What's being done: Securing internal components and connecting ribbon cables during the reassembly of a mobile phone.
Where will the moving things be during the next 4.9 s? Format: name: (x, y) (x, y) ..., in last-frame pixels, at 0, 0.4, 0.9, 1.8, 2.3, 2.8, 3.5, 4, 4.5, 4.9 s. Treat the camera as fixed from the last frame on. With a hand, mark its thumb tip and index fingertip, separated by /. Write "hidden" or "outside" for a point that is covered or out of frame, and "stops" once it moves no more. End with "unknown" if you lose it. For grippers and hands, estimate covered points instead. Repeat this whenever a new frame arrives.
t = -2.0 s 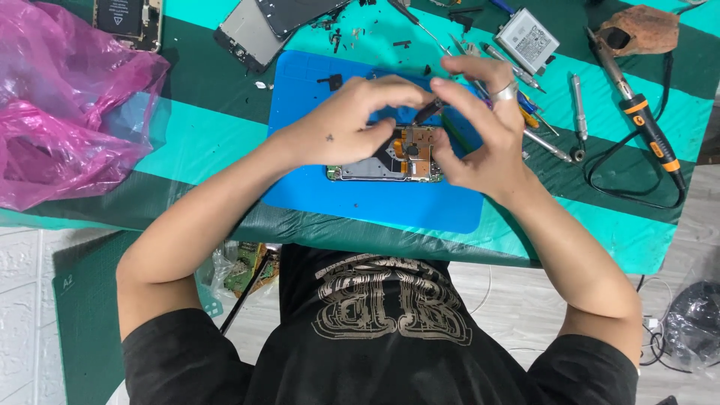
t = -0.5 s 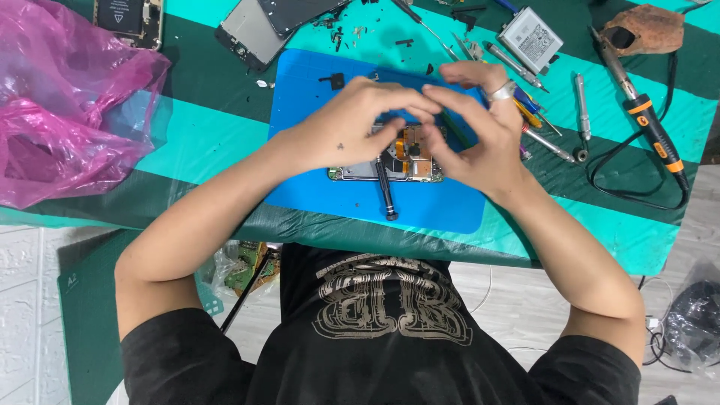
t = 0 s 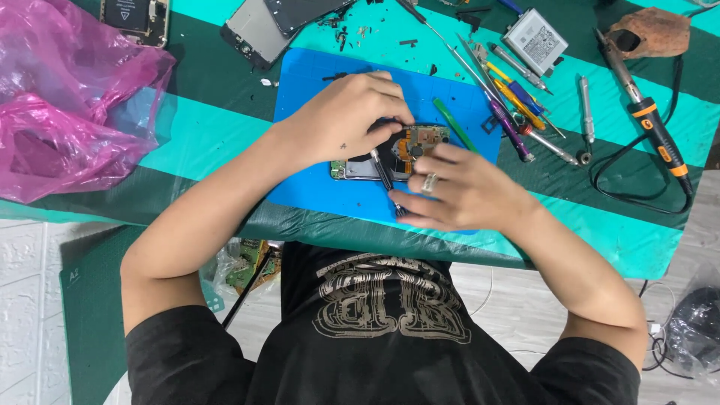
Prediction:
black precision screwdriver: (385, 180) (384, 188) (462, 111) (468, 108) (487, 100) (483, 105) (479, 120) (474, 117) (466, 109) (475, 103)
left hand: (400, 128)/(409, 124) (400, 120)/(411, 123) (397, 121)/(410, 122) (404, 126)/(414, 122) (405, 96)/(400, 92) (388, 84)/(384, 75) (414, 187)/(423, 126) (399, 144)/(409, 137) (410, 143)/(416, 124) (410, 140)/(406, 131)
right hand: (393, 223)/(392, 195) (399, 210)/(408, 206) (478, 110)/(475, 102) (482, 96)/(483, 88) (511, 85)/(515, 81) (502, 90)/(505, 82) (494, 103)/(499, 92) (485, 96)/(491, 83) (485, 86)/(494, 82) (495, 79)/(502, 73)

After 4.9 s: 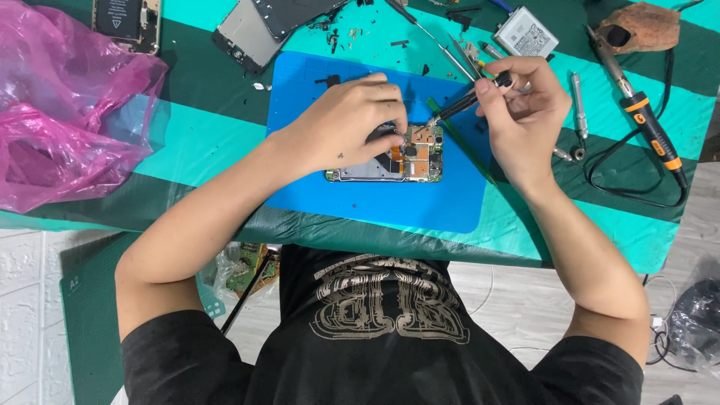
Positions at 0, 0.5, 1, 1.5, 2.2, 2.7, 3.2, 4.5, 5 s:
black precision screwdriver: (465, 102) (466, 103) (468, 103) (469, 112) (471, 120) (468, 120) (465, 123) (469, 113) (471, 112)
long metal connector bracket: (403, 144) (410, 124) (385, 78) (388, 81) (393, 85) stops
left hand: (402, 141)/(398, 132) (409, 126)/(414, 123) (384, 71)/(389, 67) (412, 101)/(411, 77) (398, 134)/(387, 143) (387, 132)/(401, 139) (396, 131)/(400, 137) (421, 177)/(424, 148) (412, 141)/(419, 139)

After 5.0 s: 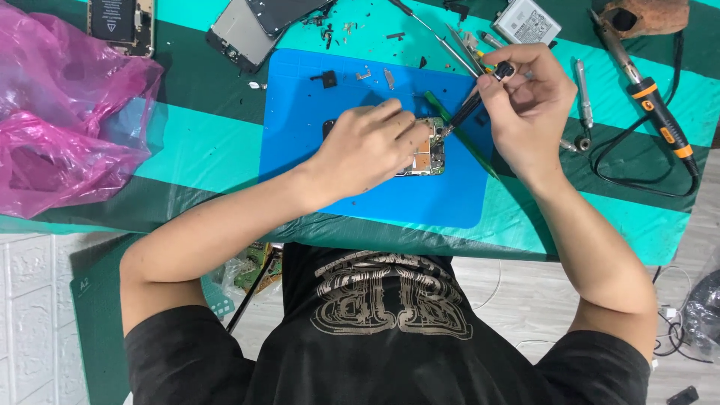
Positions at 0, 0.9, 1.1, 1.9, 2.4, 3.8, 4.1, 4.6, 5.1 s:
left hand: (409, 135)/(416, 133) (397, 92)/(409, 82) (396, 89)/(398, 84) (382, 117)/(394, 127) (394, 116)/(406, 124) (386, 125)/(377, 143) (394, 113)/(396, 113) (383, 116)/(388, 133) (396, 120)/(409, 106)

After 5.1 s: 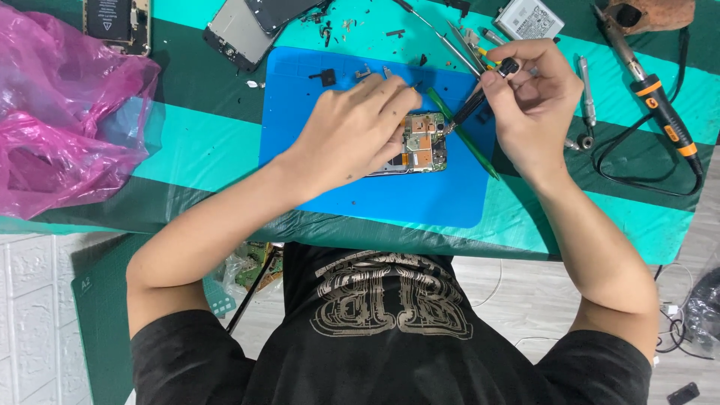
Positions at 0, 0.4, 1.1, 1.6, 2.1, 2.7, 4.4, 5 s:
black precision screwdriver: (472, 101) (471, 103) (462, 110) (463, 109) (463, 109) (464, 110) (563, 73) (563, 68)
phone frame with circuit board: (396, 149) (396, 149) (396, 149) (391, 139) stops
left hand: (396, 118)/(409, 104) (399, 171)/(393, 157) (394, 166)/(397, 157) (400, 150)/(417, 153) (405, 137)/(419, 152) (406, 151)/(397, 167) unknown
right hand: (488, 67)/(494, 61) (486, 69)/(492, 63) (473, 81)/(475, 75) (472, 80)/(477, 70) (475, 80)/(477, 71) (473, 80)/(477, 71) (576, 22)/(580, 7) (586, 16)/(591, 5)

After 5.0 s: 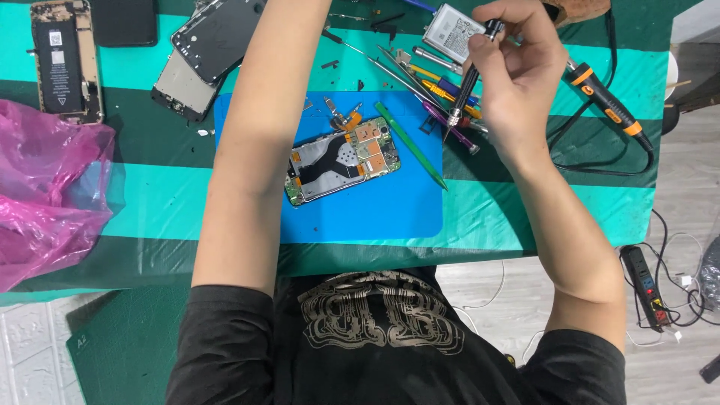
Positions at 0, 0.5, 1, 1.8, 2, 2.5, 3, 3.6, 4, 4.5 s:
black precision screwdriver: (467, 83) (455, 100) (433, 121) hidden hidden hidden hidden (411, 127) stops
phone frame with circuit board: (340, 162) (340, 162) (340, 162) (345, 161) (347, 155) (353, 158) (359, 166) (352, 166) (350, 181) (352, 180)
right hand: (480, 32)/(481, 23) (457, 52)/(457, 44) (413, 86)/(411, 59) (375, 129)/(371, 106) (376, 164)/(359, 104) (367, 194)/(357, 118) (372, 205)/(352, 129) (369, 195)/(339, 146) (364, 202)/(339, 149) (367, 210)/(347, 141)

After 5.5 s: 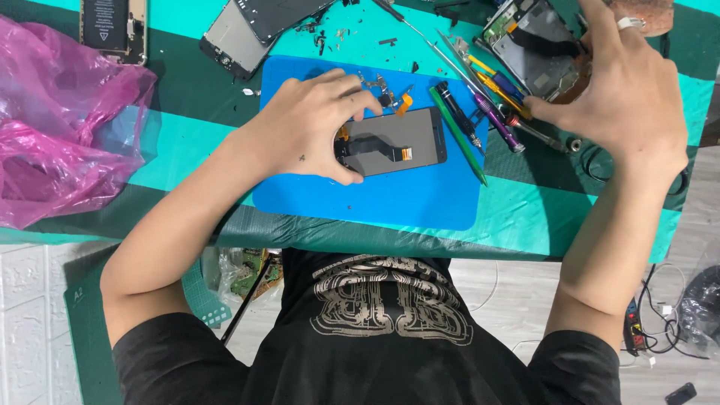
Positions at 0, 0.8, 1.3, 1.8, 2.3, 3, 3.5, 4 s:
phone frame with circuit board: (539, 47) (555, 42) (562, 42) (545, 49) (541, 35) (541, 35) (541, 35) hidden
phone display panel with flex cable: (390, 143) (395, 150) (386, 153) (385, 159) stops
left hand: (359, 184)/(372, 113) (354, 185)/(381, 122) (349, 189)/(376, 118) (346, 193)/(377, 125) (347, 192)/(378, 126) (347, 190)/(375, 124) (349, 194)/(370, 131) (351, 196)/(369, 134)
right hand: (532, 100)/outside (545, 91)/outside (562, 88)/(602, 11) (545, 70)/(570, 26) (523, 90)/(521, 80) (513, 90)/(524, 70) (506, 51)/(501, 38) outside

